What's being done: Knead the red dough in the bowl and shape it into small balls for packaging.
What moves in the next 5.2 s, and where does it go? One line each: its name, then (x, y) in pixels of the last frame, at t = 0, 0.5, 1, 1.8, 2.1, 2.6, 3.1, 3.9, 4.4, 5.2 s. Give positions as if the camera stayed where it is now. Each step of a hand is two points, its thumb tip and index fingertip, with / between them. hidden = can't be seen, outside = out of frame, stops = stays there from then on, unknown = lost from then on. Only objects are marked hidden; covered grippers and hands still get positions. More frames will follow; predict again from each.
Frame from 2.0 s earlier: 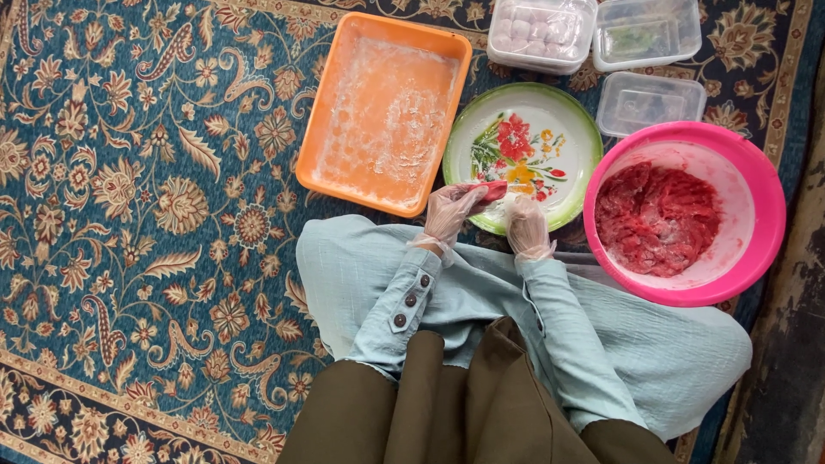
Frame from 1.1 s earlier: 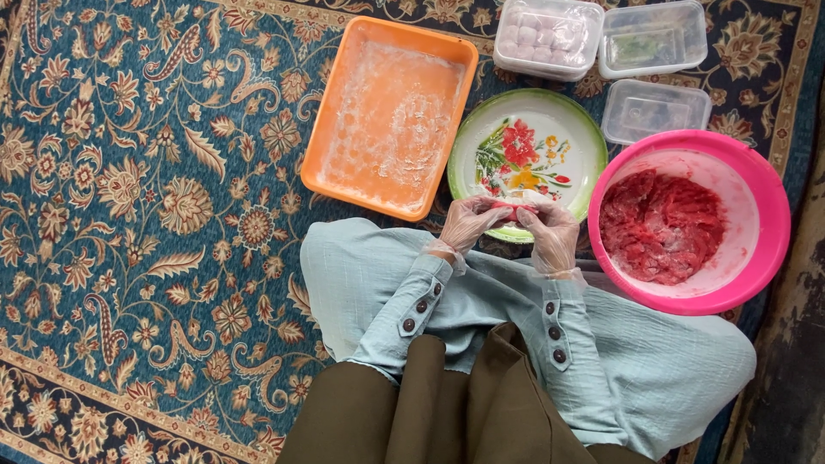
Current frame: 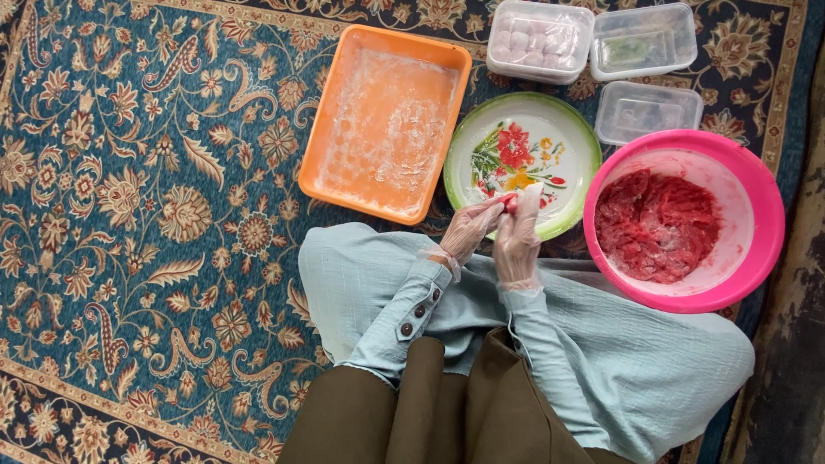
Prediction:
small piece of red dough: (511, 202) (508, 217) (515, 217) (526, 214) (524, 207) (503, 210) (510, 217) (525, 219) (520, 206) (501, 219)
left hand: (507, 202)/(509, 193) (512, 211)/(511, 203) (512, 214)/(509, 211) (503, 208)/(501, 205) (521, 216)/(520, 202) (514, 214)/(507, 202) (512, 216)/(505, 215) (509, 215)/(504, 210) (512, 212)/(509, 206) (513, 219)/(507, 211)
right hand: (507, 206)/(525, 185) (498, 227)/(516, 192) (518, 221)/(533, 203) (547, 219)/(565, 200) (536, 211)/(545, 191) (498, 226)/(527, 187) (506, 222)/(523, 191) (534, 228)/(559, 200) (531, 212)/(548, 187) (493, 226)/(497, 196)

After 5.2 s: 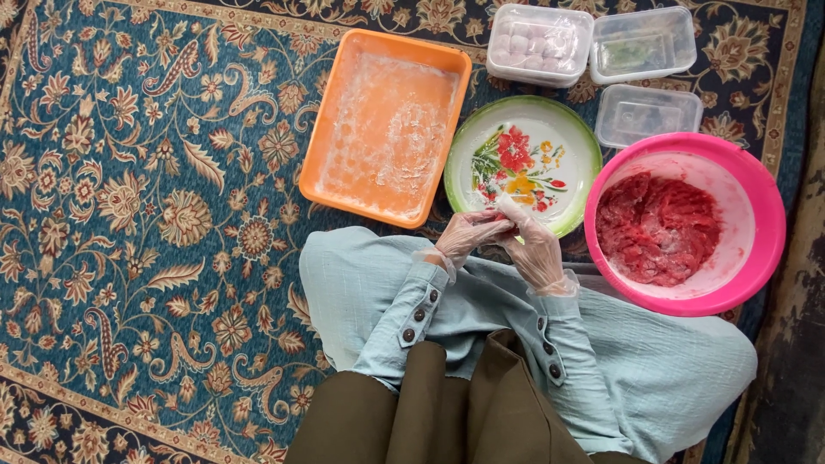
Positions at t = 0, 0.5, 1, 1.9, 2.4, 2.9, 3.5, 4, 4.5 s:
small piece of red dough: (503, 223) (515, 222) (523, 222) (514, 205) (516, 223) (518, 223) (525, 224) (526, 217) (503, 210)
right hand: (496, 229)/(499, 200) (515, 230)/(541, 201) (536, 229)/(563, 199) (515, 220)/(528, 185) (498, 229)/(510, 195) (518, 230)/(547, 198) (537, 228)/(568, 198) (536, 219)/(561, 193) (519, 226)/(537, 188)

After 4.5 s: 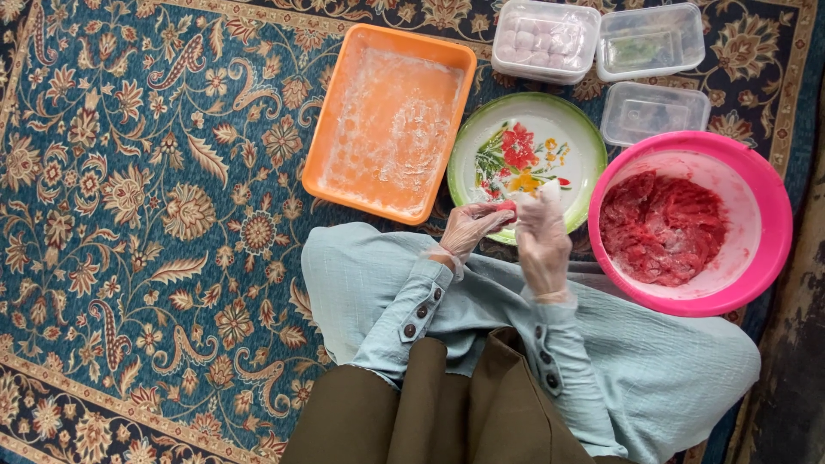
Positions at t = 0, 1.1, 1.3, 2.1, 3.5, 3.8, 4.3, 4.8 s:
small piece of red dough: (505, 208) (522, 220) (525, 221) (525, 211) (517, 221) (521, 221) (527, 220) (527, 215)
right hand: (521, 224)/(540, 185) (530, 226)/(557, 201) (539, 225)/(566, 202) (533, 220)/(550, 196) (521, 227)/(543, 204) (529, 225)/(555, 201) (543, 225)/(567, 203) (542, 219)/(568, 197)

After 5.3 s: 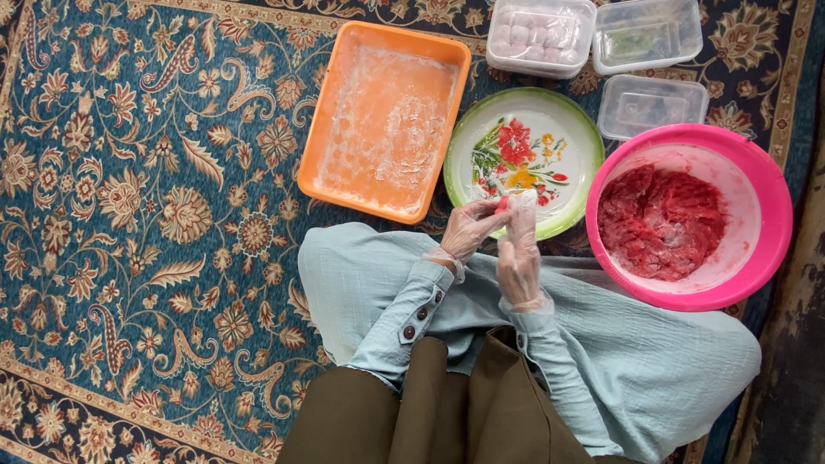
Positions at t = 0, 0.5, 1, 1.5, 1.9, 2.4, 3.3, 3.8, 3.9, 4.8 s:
small piece of red dough: (504, 205) (511, 225) (519, 225) (528, 224) (532, 222) (516, 207) (519, 225) (532, 227) (533, 226) (520, 211)
left hand: (515, 215)/(507, 201) (519, 226)/(513, 219) (516, 224)/(511, 223) (513, 221)/(509, 219) (509, 216)/(507, 215) (519, 217)/(519, 211) (522, 226)/(516, 222) (517, 223)/(515, 223) (517, 223)/(516, 222) (508, 202)/(519, 208)
right hand: (502, 240)/(522, 192) (500, 233)/(522, 194) (526, 228)/(557, 198) (542, 228)/(576, 201) (549, 223)/(583, 197) (517, 226)/(529, 197) (517, 236)/(553, 189) (539, 229)/(582, 192) (544, 227)/(588, 190) (528, 232)/(540, 198)

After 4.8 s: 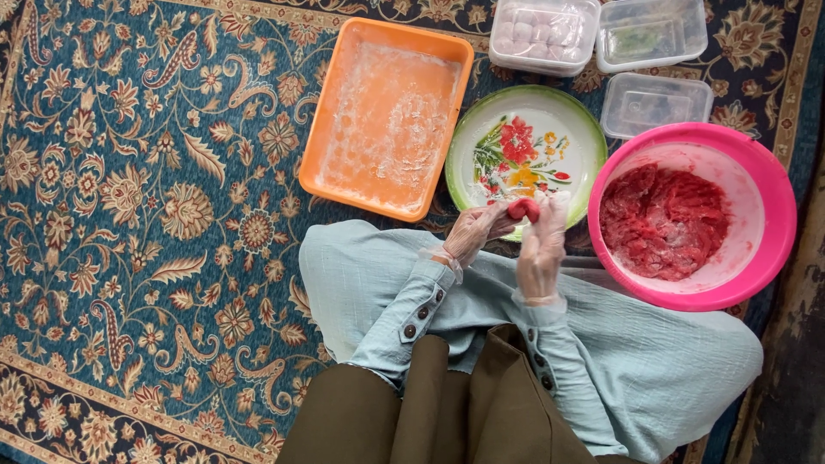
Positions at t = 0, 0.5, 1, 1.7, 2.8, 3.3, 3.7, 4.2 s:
small piece of red dough: (522, 209) (512, 218) (480, 228) (485, 225) hidden hidden hidden (498, 212)
left hand: (510, 200)/(521, 206) (518, 217)/(519, 210) (494, 200)/(507, 196) (461, 195)/(499, 184) (468, 196)/(495, 175) (481, 201)/(508, 185) (485, 206)/(503, 185) (444, 223)/(475, 180)
right hand: (529, 230)/(542, 196) (534, 215)/(541, 186) (469, 243)/(488, 201) (467, 254)/(493, 203) (444, 276)/(464, 221) (492, 211)/(517, 159) (449, 270)/(477, 212) (476, 220)/(511, 164)

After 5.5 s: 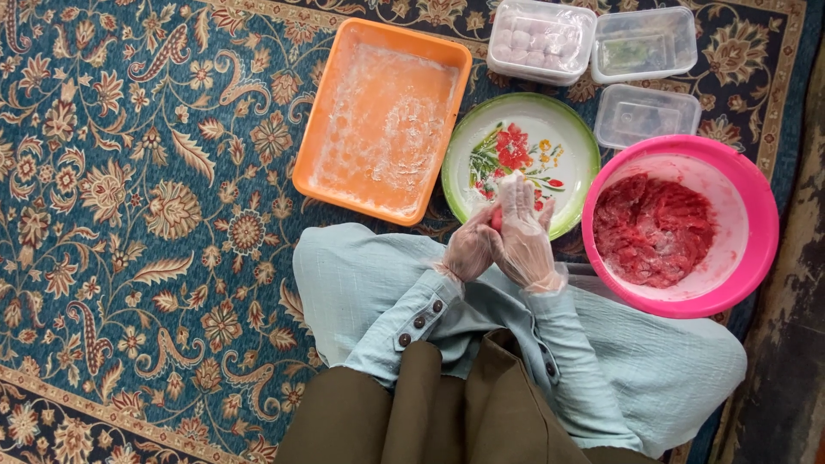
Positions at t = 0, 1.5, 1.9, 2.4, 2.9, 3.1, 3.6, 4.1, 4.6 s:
small piece of red dough: (496, 219) (484, 239) (490, 232) (498, 222) (489, 235) (495, 229) (511, 216) stops
left hand: (480, 206)/(504, 193) (475, 199)/(504, 190) (476, 214)/(507, 186) (468, 198)/(500, 186) (472, 197)/(500, 190) (471, 196)/(498, 188) (438, 182)/(458, 173) (440, 179)/(453, 173) (516, 230)/(501, 199)
right hand: (478, 231)/(509, 181) (485, 277)/(501, 219) (452, 270)/(477, 209) (481, 250)/(512, 198) (500, 262)/(511, 213) (471, 254)/(487, 215) (507, 207)/(507, 198) (517, 209)/(513, 199) (545, 232)/(544, 222)

